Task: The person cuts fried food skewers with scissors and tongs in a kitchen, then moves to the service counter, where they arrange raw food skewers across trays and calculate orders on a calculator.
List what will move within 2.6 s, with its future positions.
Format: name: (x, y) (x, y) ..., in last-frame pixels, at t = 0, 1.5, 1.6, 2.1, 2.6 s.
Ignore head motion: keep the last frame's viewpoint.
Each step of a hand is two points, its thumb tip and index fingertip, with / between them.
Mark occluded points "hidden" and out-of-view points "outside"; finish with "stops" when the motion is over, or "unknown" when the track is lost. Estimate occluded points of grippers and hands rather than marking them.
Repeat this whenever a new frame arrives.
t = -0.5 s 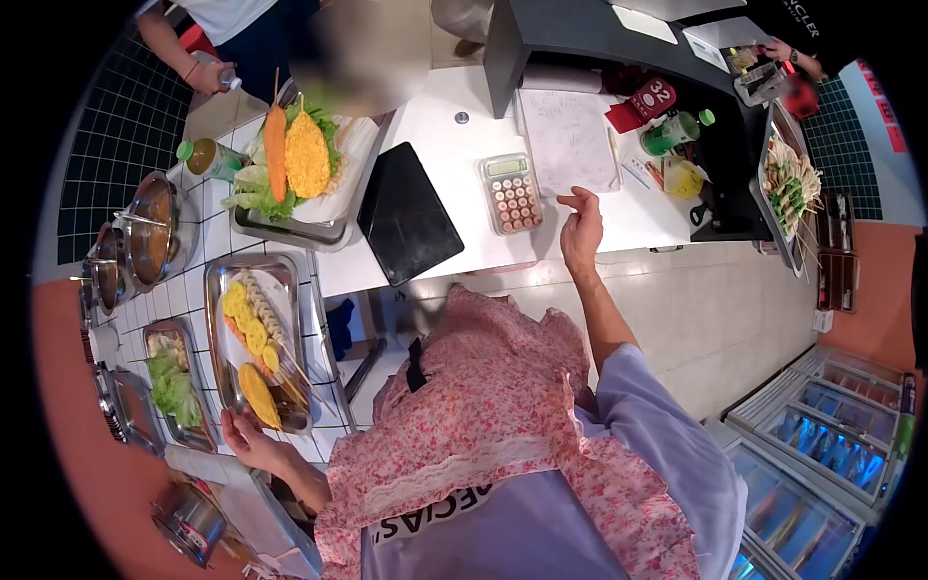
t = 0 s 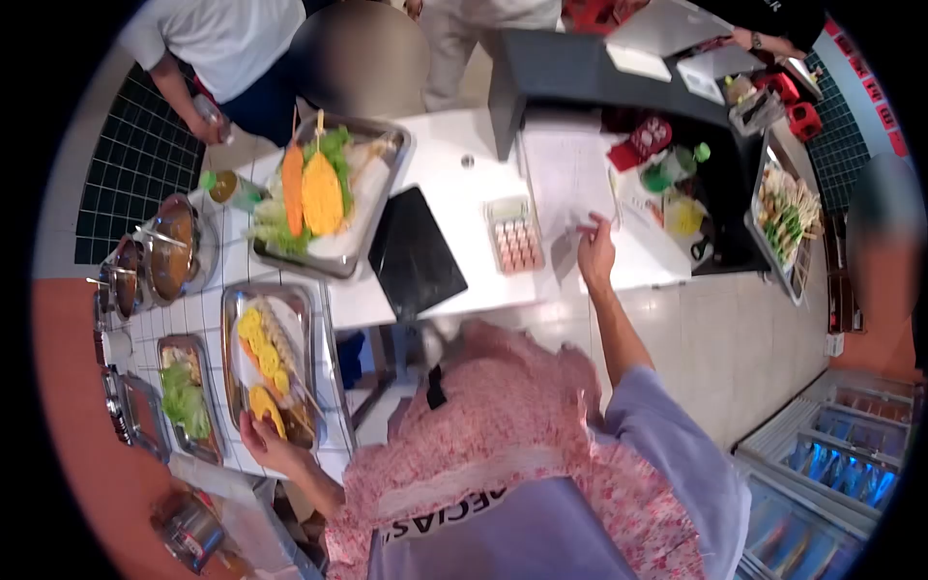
left hand: (256, 423)/(246, 416) (363, 415)/(353, 399) (374, 409)/(363, 394) (505, 277)/(496, 257) (569, 261)/(572, 240)
right hand: (587, 235)/(592, 218) (618, 233)/(613, 238) (623, 228)/(622, 232) (613, 192)/(617, 182) (616, 193)/(608, 180)

